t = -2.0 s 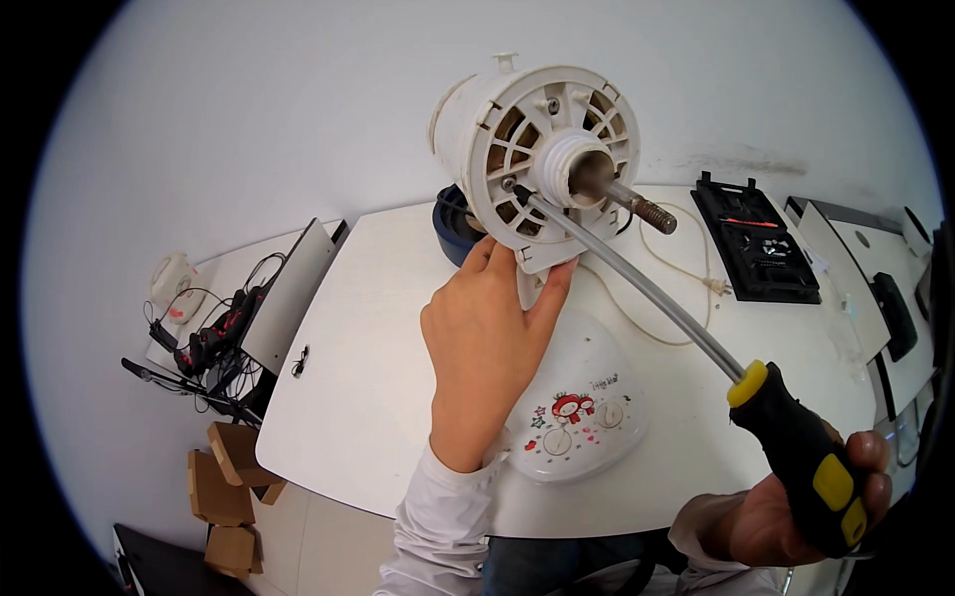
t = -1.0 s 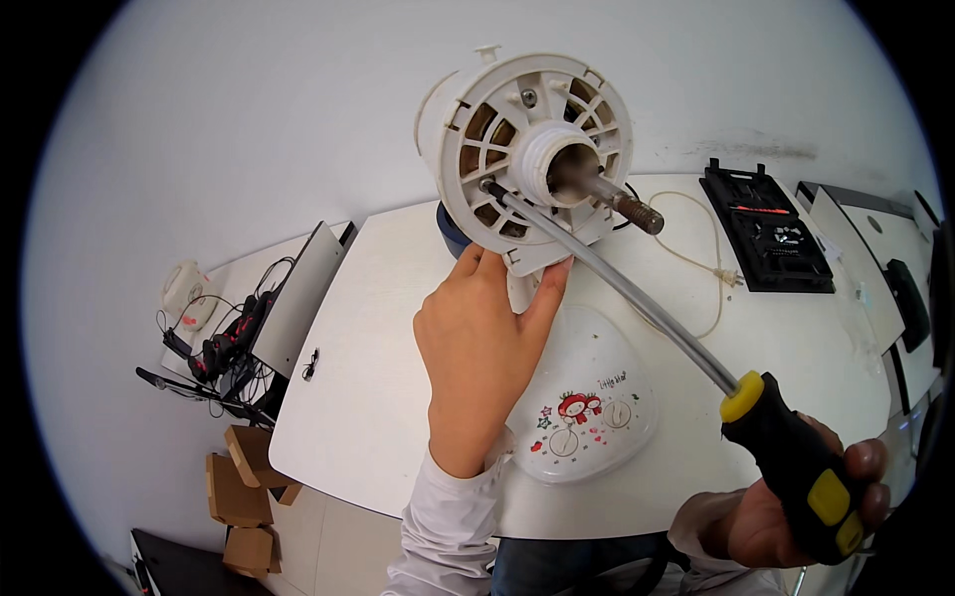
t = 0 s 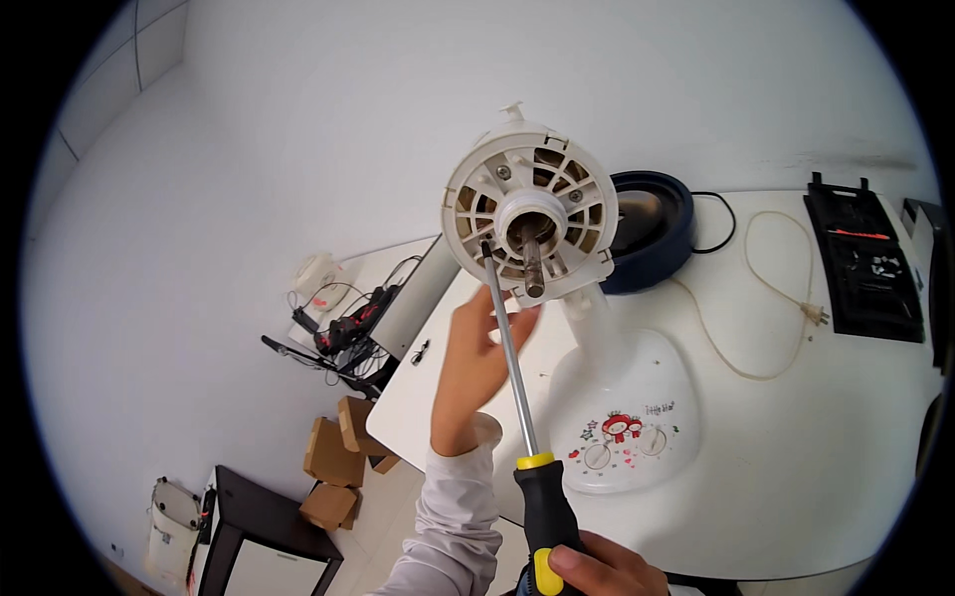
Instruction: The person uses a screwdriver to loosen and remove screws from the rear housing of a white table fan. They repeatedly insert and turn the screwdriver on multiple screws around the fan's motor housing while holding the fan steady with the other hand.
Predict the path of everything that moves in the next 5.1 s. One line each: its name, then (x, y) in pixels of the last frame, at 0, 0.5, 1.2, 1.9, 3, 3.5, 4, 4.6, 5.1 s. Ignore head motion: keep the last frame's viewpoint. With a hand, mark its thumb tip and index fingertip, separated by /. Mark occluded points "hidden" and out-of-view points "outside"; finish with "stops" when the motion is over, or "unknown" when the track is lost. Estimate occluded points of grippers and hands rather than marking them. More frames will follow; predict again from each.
black and yellow screwdriver: (534, 462) (552, 474) (616, 445) (726, 430) hidden (828, 508) (812, 491) (858, 427) (845, 394)
white table fan: (530, 221) (538, 219) (539, 216) (536, 211) (533, 215) (566, 225) (563, 228) (565, 221) (561, 218)
small silver screw: (485, 244) (506, 253) (464, 242) (427, 249) hidden hidden hidden hidden (477, 245)
left hand: (531, 303)/(519, 278) (467, 263)/(453, 155) (462, 245)/(481, 155) (501, 241)/(482, 158) (452, 147)/(548, 102) (489, 144)/(561, 147) (486, 143)/(551, 143) (494, 131)/(552, 136) (475, 127)/(546, 134)
right hand: (523, 591)/outside (517, 595)/(528, 567) outside/(695, 574) (756, 569)/(808, 485) unknown

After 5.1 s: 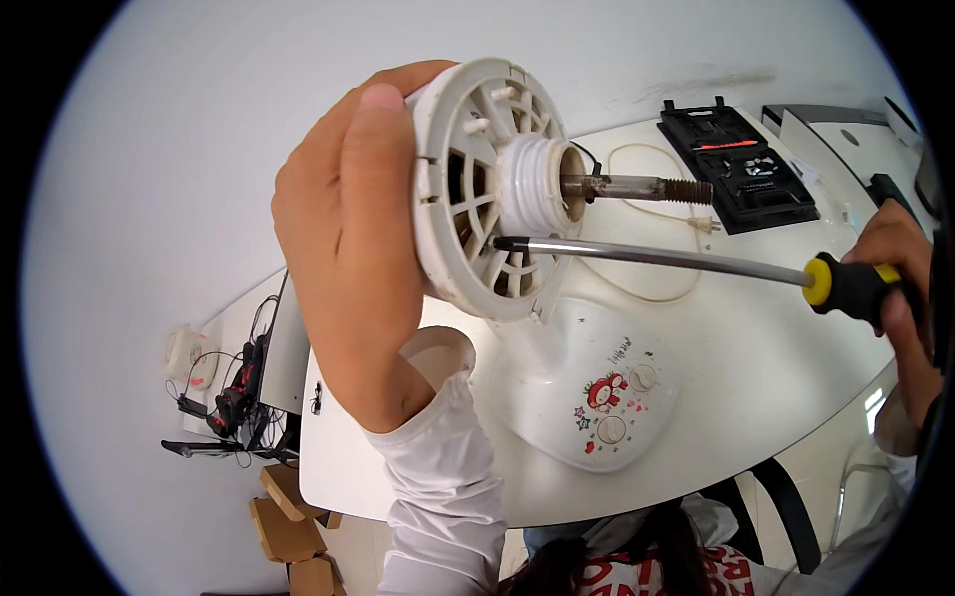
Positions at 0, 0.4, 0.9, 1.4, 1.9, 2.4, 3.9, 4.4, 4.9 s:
black and yellow screwdriver: (818, 282) (800, 295) (760, 286) (720, 303) (726, 302) (752, 283) (557, 249) (562, 203) (538, 241)
white table fan: (495, 189) (477, 198) (458, 203) (493, 197) (494, 195) (483, 197) (455, 197) (479, 176) (437, 231)
small silver screw: (494, 243) (467, 255) (425, 258) (407, 262) (413, 257) (405, 239) stops
left hand: (370, 85)/(448, 91) (363, 97)/(436, 91) (323, 97)/(396, 88) (364, 310)/(334, 88) (570, 307)/(311, 121) (546, 321)/(299, 148) (525, 309)/(313, 138) (484, 289)/(329, 125) (387, 316)/(230, 233)
right hand: (857, 312)/(855, 252) (834, 339)/(836, 261) (821, 242)/(782, 251) (780, 258)/(756, 285) (788, 267)/(757, 289) (817, 277)/(774, 286) (530, 299)/(488, 226) (546, 287)/(512, 236) (554, 330)/(497, 280)

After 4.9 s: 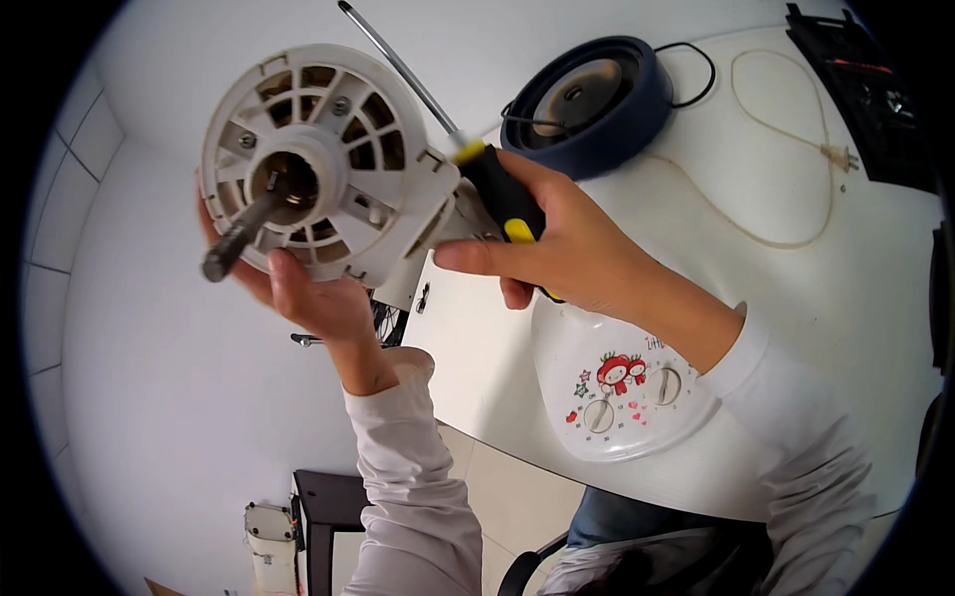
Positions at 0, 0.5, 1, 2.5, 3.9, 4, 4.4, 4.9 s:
black and yellow screwdriver: (470, 153) (467, 154) (463, 157) (469, 126) (518, 150) (511, 153) (410, 4) (250, 4)
white table fan: (321, 168) (333, 165) (344, 161) (369, 175) (423, 150) (419, 144) (449, 134) (415, 135)
left hand: (263, 247)/(211, 200) (332, 175)/(262, 143) (314, 204)/(232, 186) (404, 262)/(367, 198) (491, 283)/(485, 203) (494, 275)/(497, 210) (552, 270)/(511, 210) (562, 252)/(537, 214)
right hand: (440, 265)/(447, 201) (435, 265)/(465, 213) (436, 269)/(453, 209) (397, 230)/(436, 109) (447, 264)/(472, 159) (441, 261)/(468, 159) (473, 264)/(480, 149) (257, 54)/(285, 43)

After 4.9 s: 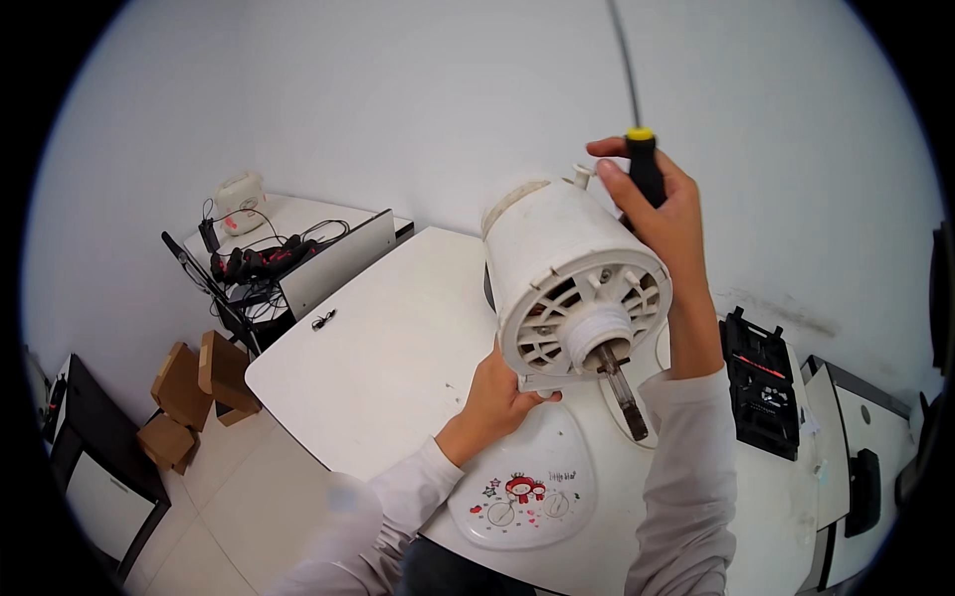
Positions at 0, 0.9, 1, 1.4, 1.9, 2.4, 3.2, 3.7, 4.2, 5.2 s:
black and yellow screwdriver: (640, 137) (620, 148) (619, 149) (701, 266) (682, 316) (684, 322) (733, 325) (804, 350) (837, 400) (634, 504)
left hand: (560, 394)/(553, 362) (552, 397)/(550, 381) (552, 394)/(547, 375) (547, 417)/(470, 312) (565, 365)/(474, 249) (534, 335)/(523, 241) (538, 345)/(528, 250) (545, 342)/(530, 252) (546, 337)/(531, 240) (544, 328)/(542, 246)
right hand: (606, 166)/(599, 165) (586, 163)/(579, 172) (588, 170)/(579, 177) (674, 258)/(633, 224) (621, 329)/(637, 255) (623, 337)/(634, 266) (682, 318)/(684, 264) (778, 347)/(761, 297) (819, 432)/(790, 349) (622, 545)/(652, 512)

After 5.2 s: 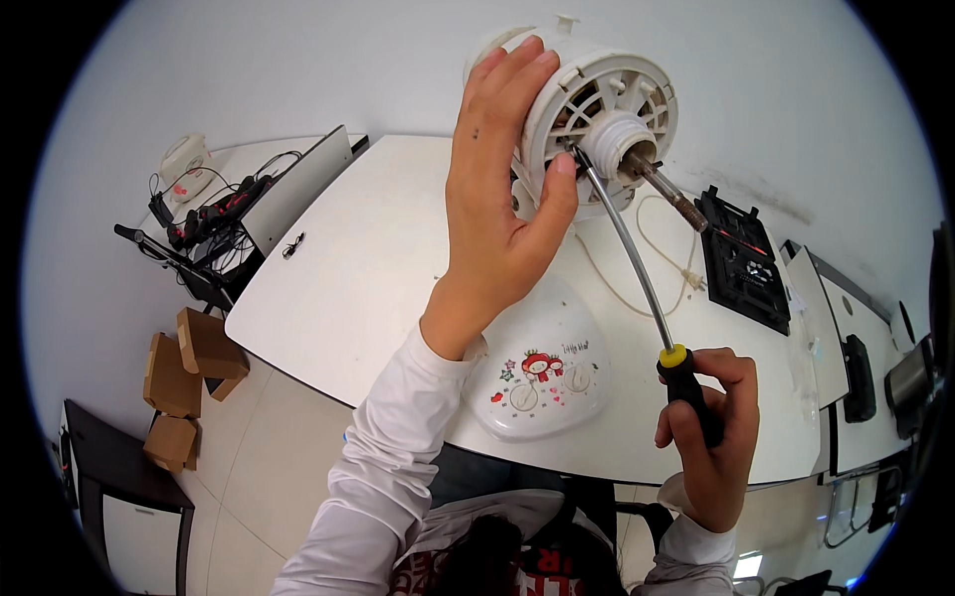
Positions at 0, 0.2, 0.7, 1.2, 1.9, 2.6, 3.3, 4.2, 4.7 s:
black and yellow screwdriver: (673, 358) (672, 361) (668, 360) (668, 363) (669, 366) (665, 378) (679, 404) (668, 419) (671, 414)
small silver screw: (570, 146) (566, 147) (562, 149) (561, 150) (558, 143) (562, 143) hidden hidden (524, 132)
left hand: (557, 162)/(550, 69) (555, 164)/(548, 70) (552, 162)/(548, 71) (551, 162)/(546, 69) (550, 158)/(546, 69) (550, 161)/(531, 74) (539, 147)/(572, 146) (496, 108)/(540, 126) (497, 123)/(559, 131)
right hand: (670, 406)/(692, 364) (668, 407)/(691, 365) (665, 407)/(690, 366) (665, 408)/(691, 364) (677, 410)/(689, 374) (694, 411)/(676, 382) (703, 430)/(687, 400) (701, 431)/(675, 412) (700, 430)/(679, 409)

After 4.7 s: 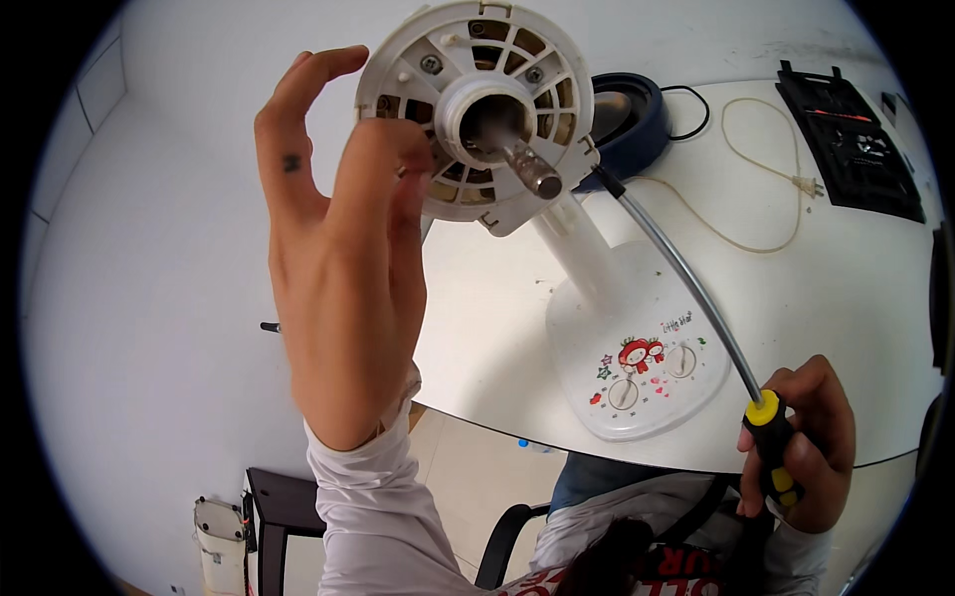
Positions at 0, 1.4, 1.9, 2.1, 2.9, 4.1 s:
black and yellow screwdriver: (762, 408) (688, 456) (679, 453) (679, 459) (694, 443) (781, 393)
white table fan: (477, 116) (481, 125) (481, 125) (481, 125) (472, 117) (453, 143)
small silver screw: (403, 173) (442, 319) (443, 316) (436, 298) (501, 272) (505, 179)
left hand: (385, 177)/(430, 148) (442, 356)/(421, 310) (434, 347)/(426, 285) (454, 350)/(423, 247) (553, 247)/(328, 103) (541, 224)/(351, 89)
right hand: (795, 434)/(780, 395) (710, 487)/(723, 432) (695, 491)/(715, 434) (693, 493)/(713, 431) (711, 475)/(728, 420) (778, 467)/(833, 363)

